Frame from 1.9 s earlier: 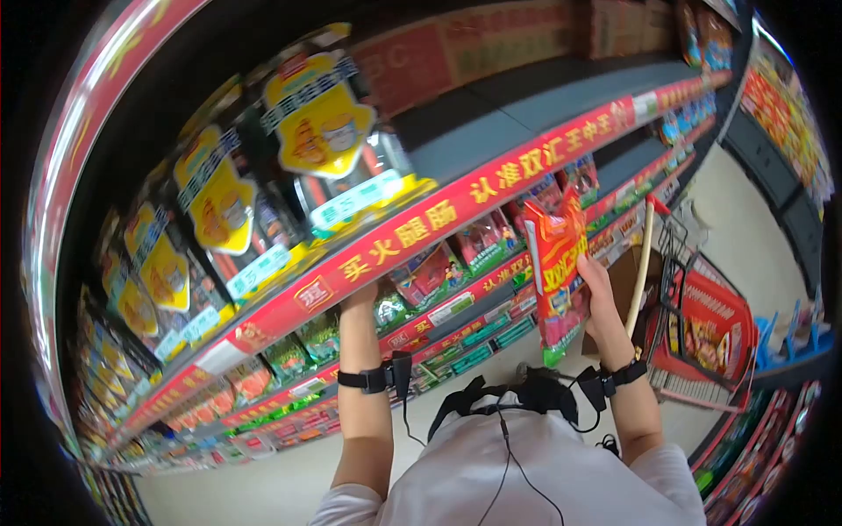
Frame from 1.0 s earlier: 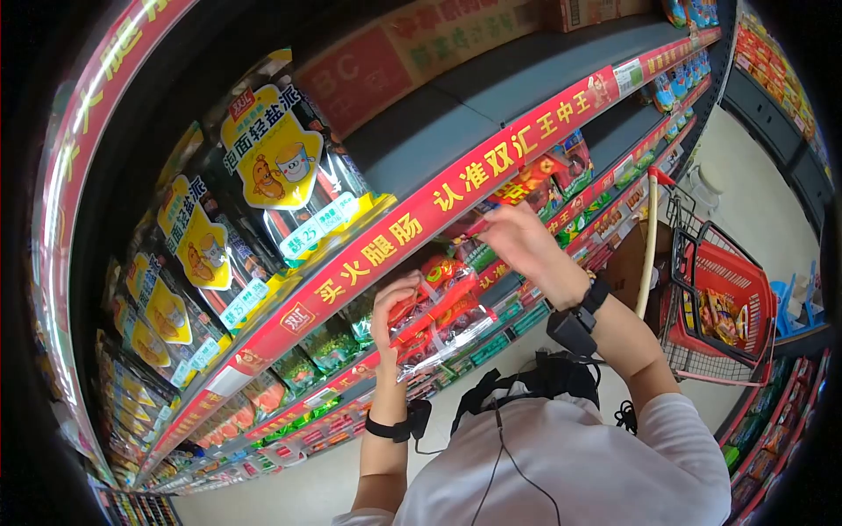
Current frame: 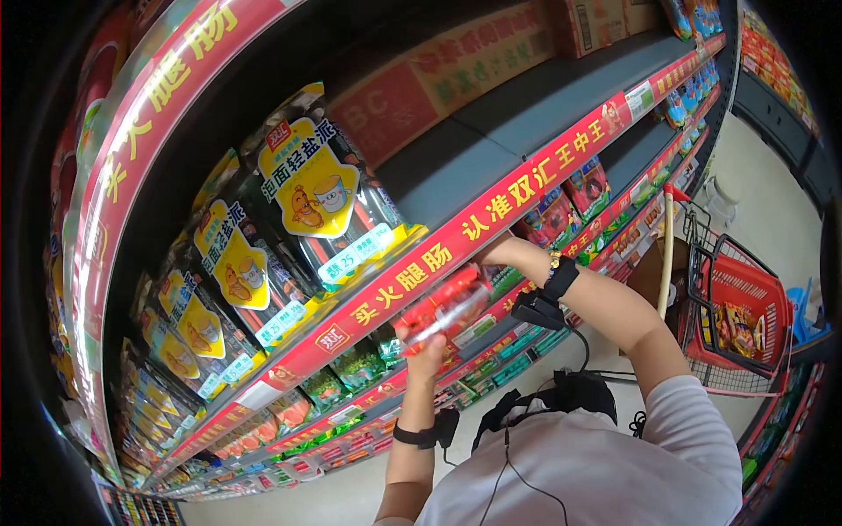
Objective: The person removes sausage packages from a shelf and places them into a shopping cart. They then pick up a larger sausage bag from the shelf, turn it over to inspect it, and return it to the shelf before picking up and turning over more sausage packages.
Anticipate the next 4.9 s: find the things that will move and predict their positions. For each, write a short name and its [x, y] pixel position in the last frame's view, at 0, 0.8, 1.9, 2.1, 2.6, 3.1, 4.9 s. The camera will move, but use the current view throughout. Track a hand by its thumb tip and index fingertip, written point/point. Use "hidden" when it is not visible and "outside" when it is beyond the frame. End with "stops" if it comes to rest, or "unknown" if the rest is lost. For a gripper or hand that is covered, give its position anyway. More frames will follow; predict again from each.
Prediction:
bunch of red sausage packs: [443, 310] [447, 312] [462, 302] [447, 296] [445, 286] stops
shopping cart with red basket: [733, 309] [733, 309] [733, 309] [733, 309] [758, 332] [761, 318] [736, 311]
left hand: [440, 337]/[416, 307] [388, 268]/[382, 266] [423, 279]/[399, 273] [418, 268]/[404, 263] [550, 336]/[515, 313] [748, 388]/[751, 363] [739, 353]/[733, 336]
right hand: [447, 263]/[438, 239] [457, 282]/[454, 260] [494, 313]/[492, 278] [493, 315]/[494, 280] [648, 368]/[652, 355] [751, 387]/[749, 384] [710, 325]/[705, 305]

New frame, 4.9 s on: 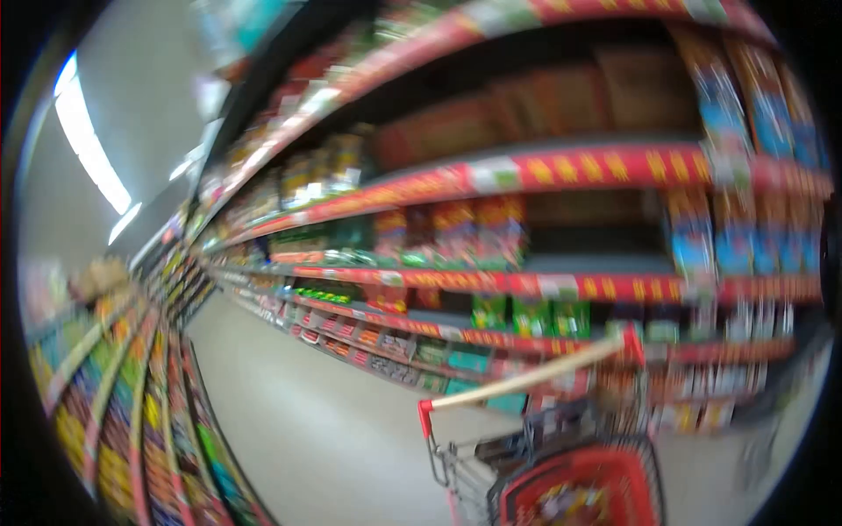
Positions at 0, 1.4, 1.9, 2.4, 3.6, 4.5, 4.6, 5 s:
black and yellow sausage pack: hidden [478, 466] [351, 404] [316, 392] [333, 375] [333, 143] [340, 143] [373, 150]
left hand: outside [453, 484]/[481, 474] [352, 367]/[367, 350] [309, 357]/[324, 343] [312, 341]/[320, 333] [336, 169]/[338, 150] [342, 168]/[345, 151] [357, 205]/[358, 183]
right hand: [565, 512]/[586, 493] [462, 498]/[500, 483] [405, 428]/[423, 414] [361, 404]/[371, 404] [381, 384]/[383, 388] [364, 144]/[372, 137] [370, 145]/[378, 141] [394, 161]/[406, 148]

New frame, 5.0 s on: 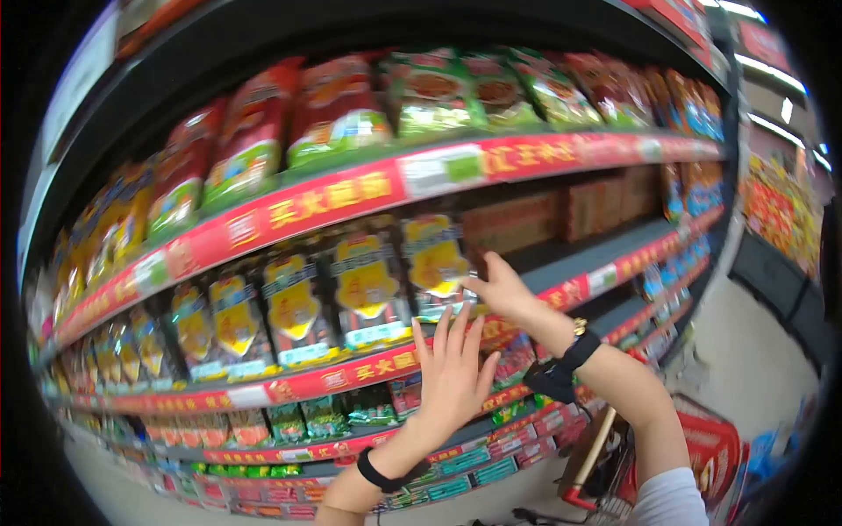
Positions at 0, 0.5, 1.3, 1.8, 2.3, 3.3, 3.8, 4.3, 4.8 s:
black and yellow sausage pack: hidden [672, 449] [643, 468] [648, 463] [686, 440] [663, 416] [612, 290] [620, 357] [636, 366]
left hand: [494, 358]/[481, 324] [644, 502]/[649, 485] [665, 484]/[661, 476] [671, 473]/[670, 468] [688, 442]/[688, 432] [629, 382]/[635, 392] [612, 357]/[582, 306] [574, 345]/[557, 338] [593, 349]/[575, 341]
right hand: [469, 278]/[476, 258] [635, 464]/[636, 458] [634, 474]/[632, 474] [639, 468]/[638, 469] [683, 450]/[677, 452] [667, 439]/[626, 440] [635, 292]/[607, 301] [611, 341]/[583, 361] [623, 352]/[597, 370]

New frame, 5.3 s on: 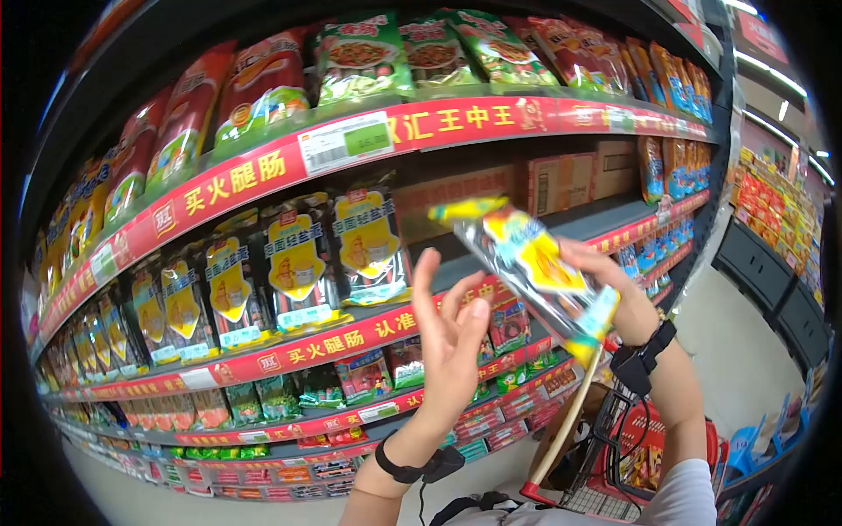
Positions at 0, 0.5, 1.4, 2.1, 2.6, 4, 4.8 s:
shopping cart with red basket: [638, 454] [638, 454] [638, 454] [638, 454] [638, 454] [638, 454] [672, 438]
black and yellow sausage pack: [529, 270] [445, 218] stops
yellow sausage pack with lion logo: [657, 467] [657, 467] [657, 467] [657, 467] [657, 467] [664, 444] [677, 429]
left hand: [481, 303]/[442, 256] [474, 294]/[451, 262] [609, 444]/[612, 425] [684, 481]/[677, 476] [666, 480]/[657, 484] [694, 433]/[691, 427] [590, 446]/[564, 449]
right hand: [559, 252]/[531, 248] [462, 215]/[452, 211] [611, 371]/[614, 362] [681, 465]/[693, 455] [693, 460]/[695, 460] [693, 464]/[694, 446] [702, 446]/[701, 438]

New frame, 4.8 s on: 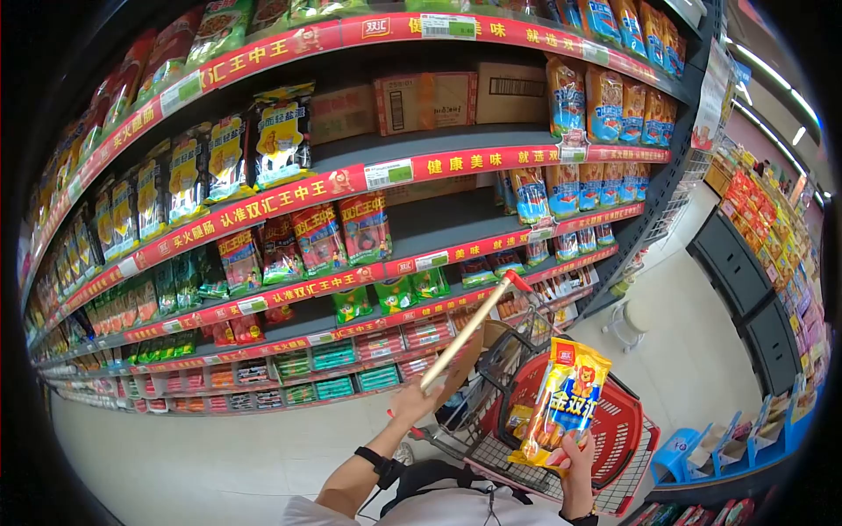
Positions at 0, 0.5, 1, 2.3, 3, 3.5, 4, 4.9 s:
shopping cart with red basket: [566, 414] [605, 388] [638, 374] [616, 326] stops
yellow sausage pack with lion logo: [563, 404] [580, 404] [611, 419] [498, 276] [475, 278] [503, 290] [502, 320] [469, 314]
left hand: [443, 387]/[422, 383] [511, 370]/[488, 346] [548, 335]/[548, 311] [479, 235]/[489, 241] [456, 238]/[466, 240] [454, 224]/[445, 207] [460, 233]/[459, 225] [418, 214]/[427, 223]
right hand: [567, 437]/[573, 425] [585, 437]/[600, 416] [629, 449]/[642, 428] [504, 282]/[511, 252] [512, 252]/[499, 251] [512, 255]/[465, 275] [496, 279]/[479, 283] [474, 274]/[455, 297]

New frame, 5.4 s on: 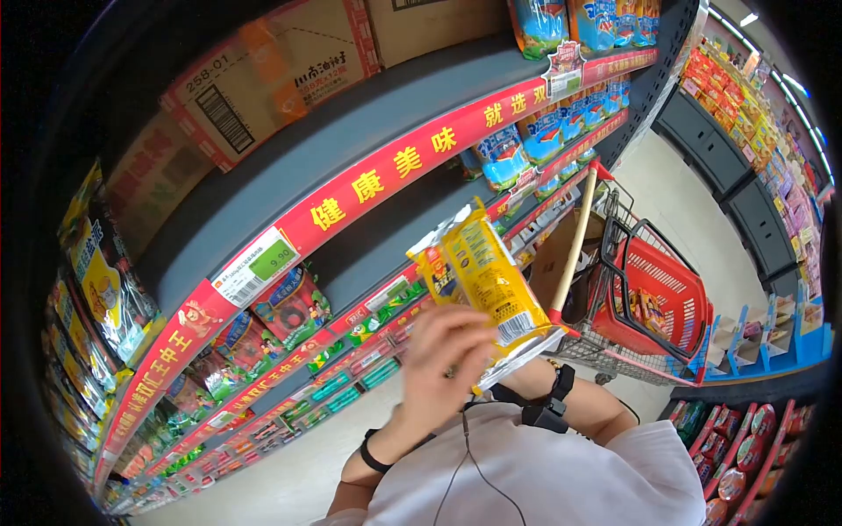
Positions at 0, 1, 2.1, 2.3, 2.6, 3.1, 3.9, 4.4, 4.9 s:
yellow sausage pack with lion logo: [484, 292] [520, 277] [502, 298] [515, 284] [557, 290] [569, 299] [435, 281] [351, 264] [351, 256]
left hand: [485, 350]/[484, 328] [520, 381]/[523, 387] [509, 410]/[501, 400] [506, 392]/[488, 378] [510, 377]/[498, 361] [371, 307]/[386, 306] [423, 311]/[424, 291] [317, 251]/[310, 240] [418, 285]/[372, 256]
right hand: [492, 296]/[444, 304] [546, 261]/[456, 263] [519, 273]/[461, 259] [549, 279]/[508, 247] [585, 283]/[554, 251] [585, 306]/[542, 264] [473, 276]/[476, 262] [353, 226]/[351, 212] [381, 241]/[385, 206]

